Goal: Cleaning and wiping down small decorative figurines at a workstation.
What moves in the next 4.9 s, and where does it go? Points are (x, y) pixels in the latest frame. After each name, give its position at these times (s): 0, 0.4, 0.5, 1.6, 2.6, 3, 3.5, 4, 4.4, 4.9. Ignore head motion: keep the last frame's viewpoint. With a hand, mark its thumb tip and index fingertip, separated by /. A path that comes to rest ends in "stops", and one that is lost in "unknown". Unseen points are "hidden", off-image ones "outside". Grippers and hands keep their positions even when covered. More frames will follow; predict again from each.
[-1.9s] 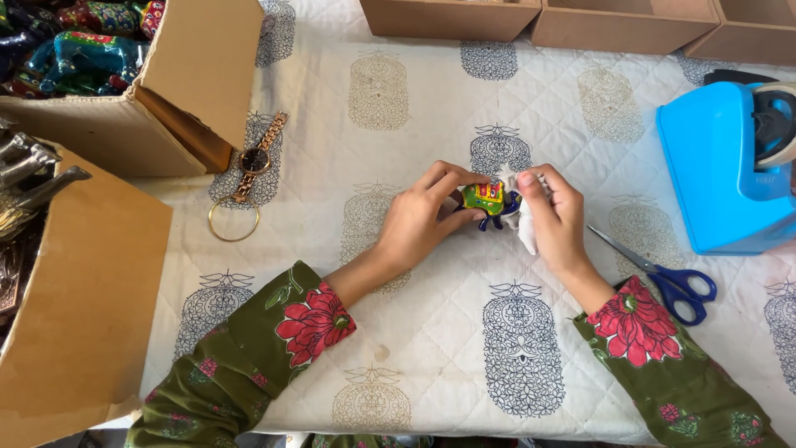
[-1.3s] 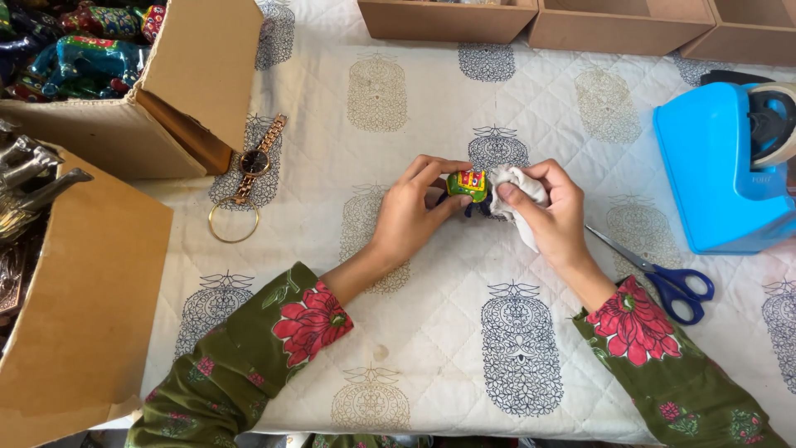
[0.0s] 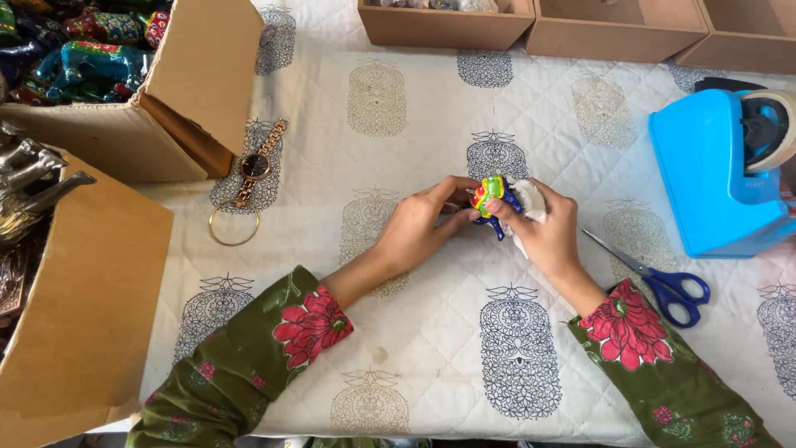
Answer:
small blue and green painted camel figurine: (494, 198) (478, 180) (467, 167) (497, 219) (496, 225) (495, 217) (489, 209) (483, 200) (476, 210) (472, 192)
white wiping cloth: (529, 204) (520, 199) (533, 188) (536, 188) (523, 195) (539, 178) (479, 212) (512, 196) (507, 209) (508, 202)
left hand: (474, 216)/(476, 185) (461, 191)/(470, 167) (444, 175)/(452, 157) (478, 229)/(479, 195) (465, 229)/(479, 201) (474, 218)/(461, 212) (458, 193)/(453, 194) (461, 198)/(467, 174) (468, 209)/(468, 197) (461, 197)/(465, 175)
right hand: (491, 202)/(504, 194) (487, 212)/(510, 183) (527, 194)/(539, 172) (527, 172)/(529, 173) (504, 193)/(506, 193) (553, 171)/(551, 168) (485, 228)/(480, 170) (516, 210)/(506, 181) (499, 212)/(504, 187) (481, 210)/(495, 187)

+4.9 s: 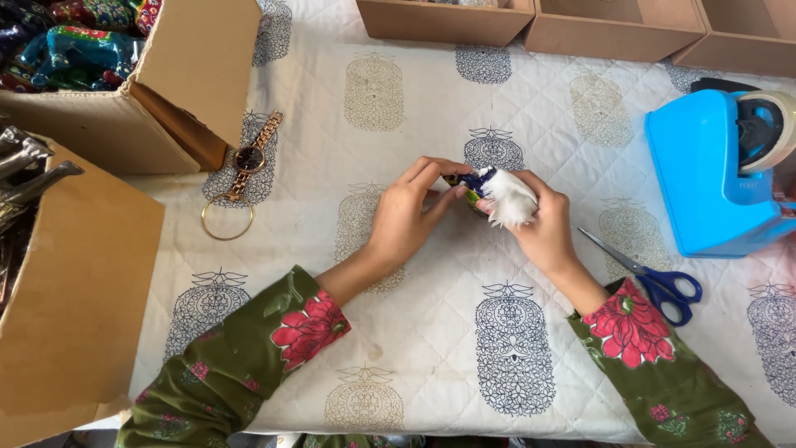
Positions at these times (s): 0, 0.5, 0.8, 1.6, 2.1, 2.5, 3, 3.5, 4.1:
small blue and green painted camel figurine: (473, 187) (480, 200) (467, 169) (480, 206) (468, 189) (479, 205) (489, 184) (485, 195) (480, 194)
white wiping cloth: (509, 198) (535, 177) (490, 199) (532, 183) (503, 199) (531, 181) (512, 188) (516, 193) (516, 195)
left hand: (462, 191)/(466, 169) (460, 195)/(453, 162) (460, 193)/(458, 159) (468, 203)/(464, 190) (469, 199)/(464, 181) (466, 198)/(456, 175) (450, 181)/(448, 165) (468, 195)/(452, 180) (472, 210)/(450, 187)
right hand: (481, 205)/(496, 183) (515, 189)/(533, 154) (497, 211)/(488, 161) (516, 193)/(525, 172) (502, 213)/(499, 179) (512, 192)/(530, 166) (486, 198)/(494, 171) (489, 199)/(489, 188) (486, 203)/(496, 183)

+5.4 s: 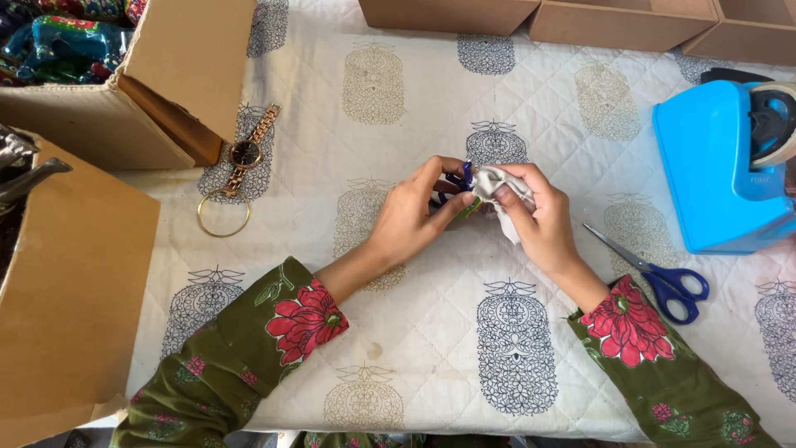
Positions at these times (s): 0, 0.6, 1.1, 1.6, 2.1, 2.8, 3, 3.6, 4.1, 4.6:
small blue and green painted camel figurine: (465, 193) (486, 212) (458, 210) (455, 185) (480, 186) (479, 174) (477, 190) (471, 200) (473, 208) (460, 198)
white wiping cloth: (500, 193) (527, 172) (488, 198) (502, 189) (522, 176) (505, 189) (506, 189) (486, 187) (487, 191) (494, 195)
left hand: (470, 199)/(459, 173) (482, 239)/(491, 203) (465, 218)/(457, 180) (464, 201)/(455, 166) (466, 192)/(471, 167) (463, 190)/(468, 155) (459, 185)/(467, 149) (459, 188)/(451, 162) (453, 198)/(447, 166) (457, 191)/(452, 163)
right hand: (499, 188)/(493, 172) (536, 165)/(532, 152) (490, 196)/(481, 176) (496, 195)/(493, 163) (513, 173)/(518, 158) (490, 195)/(498, 162) (492, 198)/(495, 169) (495, 197)/(492, 165) (491, 188)/(480, 163) (483, 203)/(486, 172)

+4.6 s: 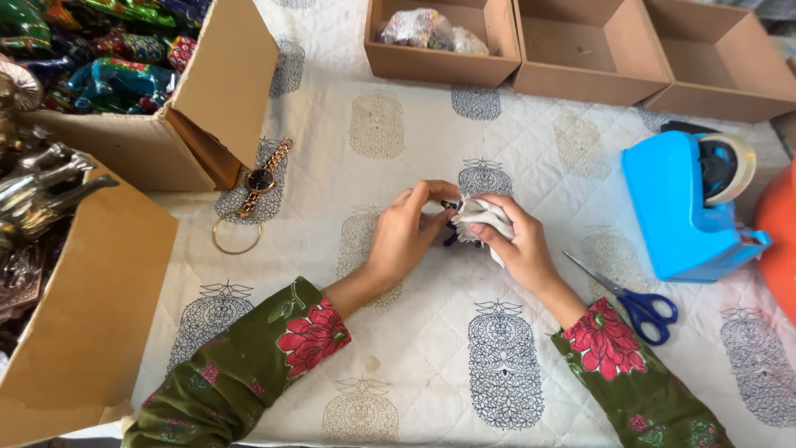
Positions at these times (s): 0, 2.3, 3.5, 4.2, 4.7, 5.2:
small blue and green painted camel figurine: (453, 221) (458, 227) hidden (467, 230) (475, 227) (482, 224)
white wiping cloth: (483, 220) (488, 225) (475, 225) (511, 214) (467, 231) (514, 214)
right hand: (474, 227)/(476, 199) (478, 227)/(482, 204) (471, 243)/(473, 197) (492, 219)/(508, 202) (469, 254)/(466, 202) (502, 214)/(512, 199)

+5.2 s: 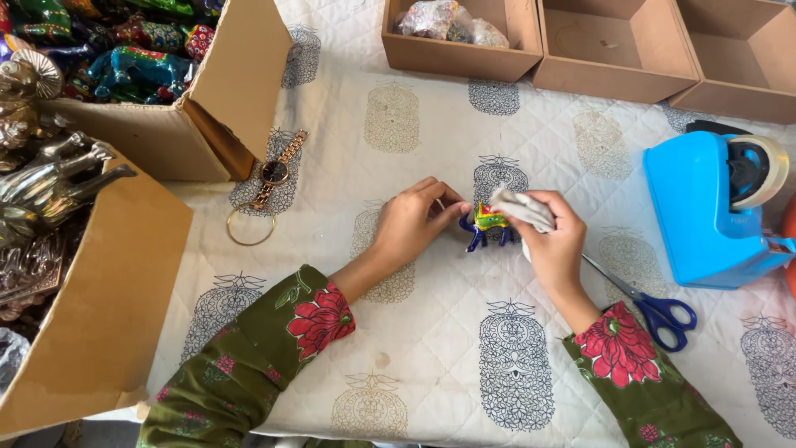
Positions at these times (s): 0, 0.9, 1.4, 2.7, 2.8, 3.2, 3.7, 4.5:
white wiping cloth: (524, 213) (511, 223) (528, 205) (483, 231) (506, 220) (518, 216) (488, 227) (483, 234)
left hand: (467, 208)/(454, 206) (469, 211)/(475, 198) (468, 214)/(461, 200) (459, 205)/(460, 200) (463, 211)/(466, 200) (468, 222)/(462, 205) (461, 209)/(463, 197) (460, 213)/(460, 199)
right hand: (511, 213)/(521, 198) (477, 234)/(491, 209) (506, 218)/(518, 189) (492, 244)/(483, 203) (498, 231)/(498, 202) (502, 218)/(513, 205) (503, 243)/(488, 199) (479, 249)/(487, 197)

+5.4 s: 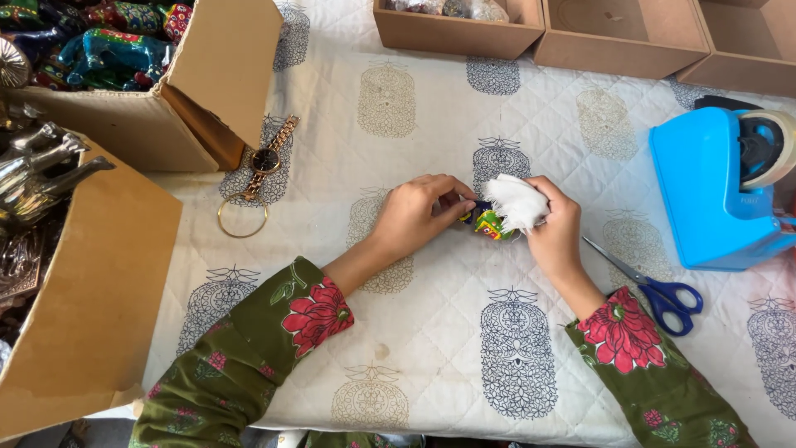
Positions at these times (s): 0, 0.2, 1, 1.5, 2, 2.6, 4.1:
small blue and green painted camel figurine: (489, 221) (489, 222) (482, 241) (478, 253) (448, 203) (479, 209) (465, 200)
white wiping cloth: (516, 202) (515, 202) (484, 216) (513, 203) (479, 237) (517, 207) (479, 205)
left hand: (470, 208)/(467, 196) (472, 216)/(468, 198) (460, 198)/(459, 185) (475, 217)/(469, 204) (455, 208)/(451, 194) (477, 224)/(470, 184) (456, 193)/(455, 182)
right hand: (515, 206)/(518, 187) (514, 205)/(518, 186) (490, 229)/(478, 182) (516, 204)/(515, 184) (473, 243)/(477, 188) (514, 210)/(512, 184) (462, 238)/(478, 178)

